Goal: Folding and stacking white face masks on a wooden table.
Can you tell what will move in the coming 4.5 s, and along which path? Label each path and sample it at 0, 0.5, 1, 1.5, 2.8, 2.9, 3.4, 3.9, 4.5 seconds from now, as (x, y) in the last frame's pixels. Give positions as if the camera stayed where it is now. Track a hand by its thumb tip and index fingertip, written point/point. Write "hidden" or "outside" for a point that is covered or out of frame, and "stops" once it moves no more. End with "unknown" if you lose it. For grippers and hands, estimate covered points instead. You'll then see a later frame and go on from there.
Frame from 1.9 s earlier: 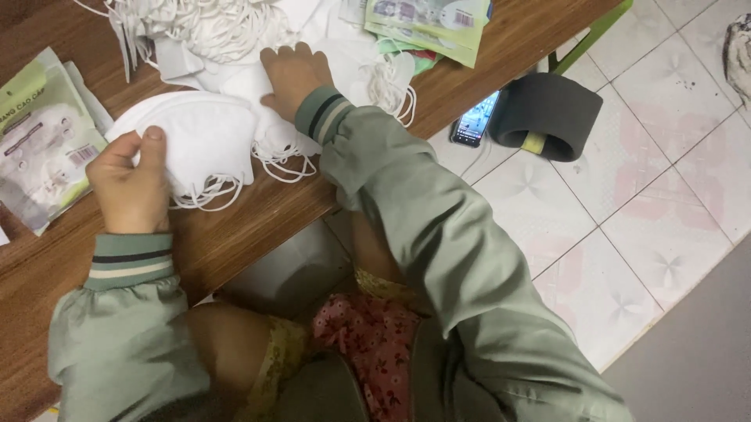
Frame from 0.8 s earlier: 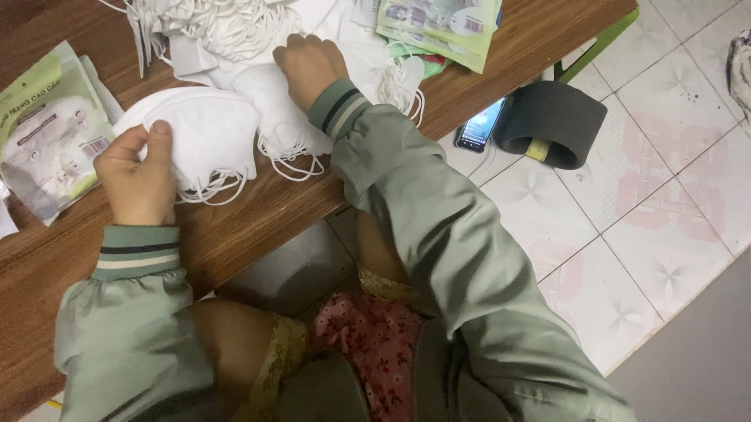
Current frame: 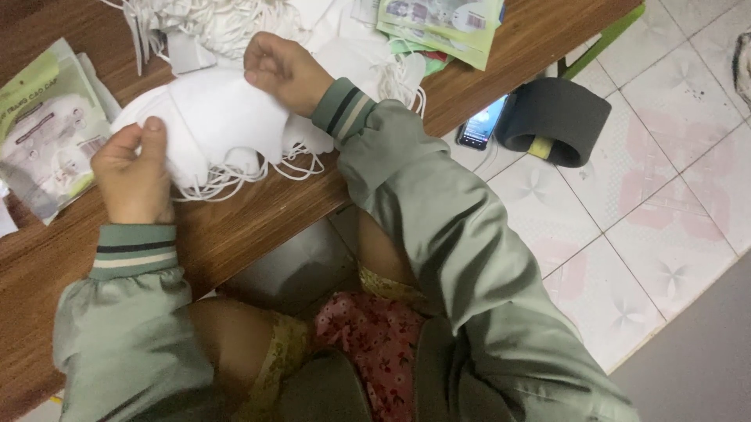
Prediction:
stack of white face masks: (170, 143) (192, 135) (201, 137) (206, 134) (212, 153) (213, 153) (205, 143) (207, 138) (223, 142)
white face mask: (229, 117) (215, 130) hidden hidden hidden hidden hidden hidden hidden
white face mask: hidden hidden (282, 102) (283, 102) (226, 137) (224, 137) hidden hidden hidden
white face mask: hidden hidden hidden hidden hidden hidden (292, 115) (292, 115) (309, 77)
left hand: (156, 127)/(158, 124) (168, 122)/(176, 122) (164, 125)/(169, 125) (167, 124)/(167, 125) (152, 122)/(180, 127) (187, 126)/(187, 128) (166, 128)/(163, 129) (166, 129)/(161, 127) (183, 129)/(180, 127)
right hand: (249, 77)/(248, 69) (240, 94)/(238, 86) (283, 77)/(290, 59) (290, 65)/(286, 63) (244, 99)/(246, 92) (243, 101)/(243, 94) (307, 98)/(303, 76) (311, 91)/(301, 75) (335, 36)/(333, 40)

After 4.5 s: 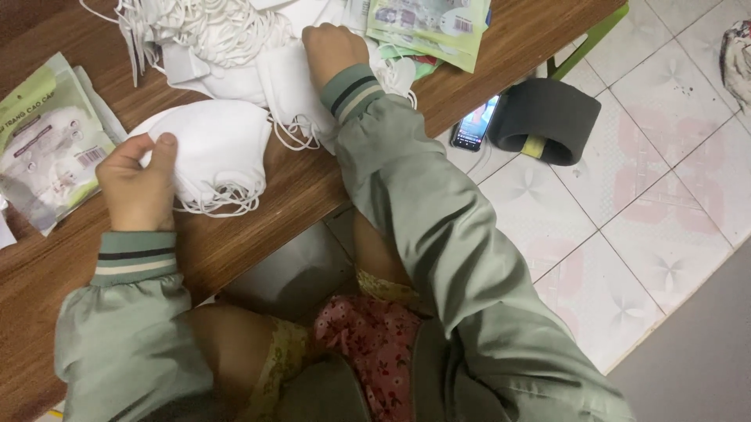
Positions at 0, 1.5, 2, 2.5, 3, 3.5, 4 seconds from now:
stack of white face masks: (209, 152) (205, 170) (213, 161) (204, 153) (208, 144) stops
white face mask: (293, 84) (234, 120) (221, 136) (202, 140) hidden hidden hidden
left hand: (167, 141)/(164, 139) (150, 136)/(154, 129) (171, 134)/(177, 130) (153, 136)/(146, 128) (168, 148)/(169, 126) (170, 137)/(167, 126) (170, 135)/(167, 127)
right hand: (317, 43)/(315, 47) (252, 89)/(249, 82) (232, 111)/(229, 105) (223, 131)/(211, 111) (296, 72)/(300, 43) (303, 61)/(290, 48) (298, 57)/(290, 51)

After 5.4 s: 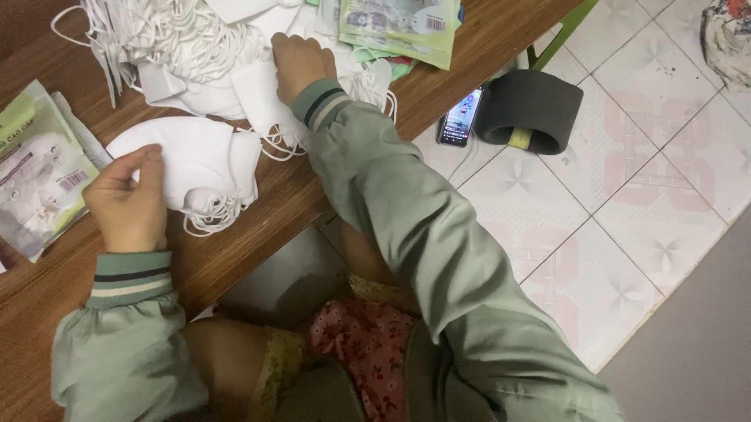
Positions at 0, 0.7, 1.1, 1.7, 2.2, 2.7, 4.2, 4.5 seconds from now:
stack of white face masks: (194, 166) (195, 167) (191, 174) (187, 166) (183, 166) (184, 169) (177, 173) (195, 175)
white face mask: (263, 94) (258, 84) (191, 128) (175, 158) hidden hidden hidden hidden
white face mask: hidden hidden hidden hidden (261, 98) (261, 98) (219, 119) (204, 147)
left hand: (156, 157)/(154, 150) (154, 158)/(153, 151) (124, 152)/(144, 146) (130, 156)/(143, 157) (125, 157)/(135, 155) (128, 158)/(137, 157) (138, 157)/(142, 150) (151, 156)/(162, 150)
right hand: (290, 70)/(282, 59) (273, 58)/(276, 46) (206, 105)/(207, 81) (192, 147)/(191, 130) (278, 92)/(286, 51) (284, 91)/(283, 64) (233, 89)/(230, 78) (224, 111)/(223, 103)

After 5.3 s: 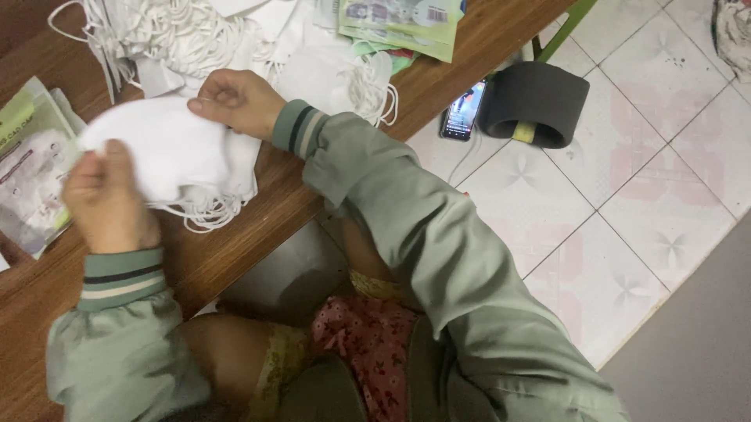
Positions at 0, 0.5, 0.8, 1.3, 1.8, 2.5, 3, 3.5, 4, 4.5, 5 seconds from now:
stack of white face masks: (158, 152) (128, 145) (129, 147) (153, 148) (162, 152) (166, 154) (168, 156) (178, 162) stops
bunch of white face masks: (229, 182) (221, 175) (230, 176) (259, 95) (254, 103) stops
white face mask: hidden hidden hidden hidden hidden hidden (259, 86) (251, 77) (234, 47) (187, 151) hidden
left hand: (114, 145)/(123, 152) (76, 152)/(95, 153) (76, 154)/(95, 156) (105, 149)/(119, 148) (115, 150)/(127, 148) (122, 151)/(130, 148) (126, 151)/(135, 150) (133, 163)/(94, 122) (149, 162)/(153, 143) (143, 151)/(147, 145) (136, 151)/(141, 148)
right hand: (194, 108)/(202, 107) (225, 170)/(219, 122) (235, 160)/(217, 124) (290, 73)/(279, 46) (279, 53)/(274, 48) (296, 72)/(282, 54) (295, 75)/(283, 63) (264, 47)/(256, 30) (259, 21)/(256, 0) (198, 117)/(192, 111) (270, 91)/(269, 51)

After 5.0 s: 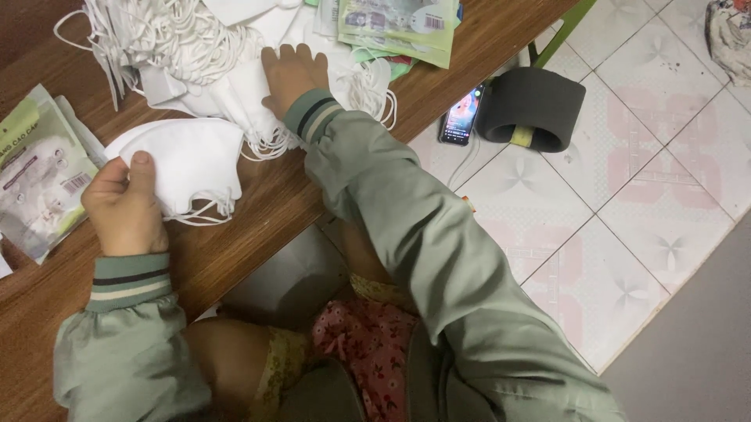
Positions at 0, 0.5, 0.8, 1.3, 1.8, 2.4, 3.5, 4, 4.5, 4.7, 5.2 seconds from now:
stack of white face masks: (183, 164) (183, 166) (183, 165) (170, 170) (198, 171) (194, 167) (174, 175) (196, 173) (192, 165) stops
white face mask: hidden hidden (249, 95) (220, 106) (210, 161) hidden hidden hidden hidden hidden hidden
white face mask: hidden hidden hidden hidden hidden (246, 97) (216, 142) (201, 164) hidden hidden hidden
left hand: (142, 160)/(146, 156) (142, 161)/(146, 159) (142, 161)/(145, 158) (136, 160)/(135, 154) (154, 157)/(164, 154) (146, 156)/(153, 154) (140, 157)/(145, 155) (155, 161)/(159, 158) (147, 159)/(153, 158) stops
right hand: (273, 99)/(272, 60) (277, 98)/(275, 64) (277, 71)/(266, 64) (230, 76)/(228, 63) (218, 133)/(215, 127) (260, 96)/(258, 61) (220, 114)/(219, 105) (206, 136)/(204, 127) (276, 106)/(267, 71) (277, 112)/(274, 56) (282, 109)/(280, 71)

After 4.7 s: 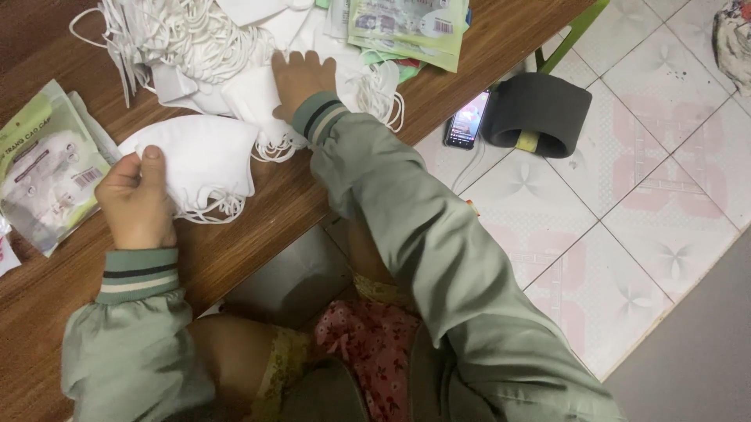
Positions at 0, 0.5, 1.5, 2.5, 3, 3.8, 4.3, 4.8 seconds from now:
stack of white face masks: (197, 161) (198, 159) (196, 163) (199, 161) (180, 167) (194, 167) (198, 163) (202, 168)
white face mask: hidden hidden (262, 99) (270, 99) (231, 124) (202, 157) hidden hidden
left hand: (153, 154)/(157, 154) (153, 154)/(158, 152) (153, 156)/(158, 155) (156, 155)/(157, 154) (141, 150)/(151, 149) (164, 158)/(162, 151) (159, 168)/(121, 130) (173, 168)/(169, 152)
right hand: (282, 110)/(280, 54) (287, 108)/(286, 70) (288, 107)/(289, 68) (302, 73)/(290, 59) (232, 81)/(237, 80) (210, 128)/(214, 121) (281, 105)/(278, 87) (289, 100)/(278, 89)

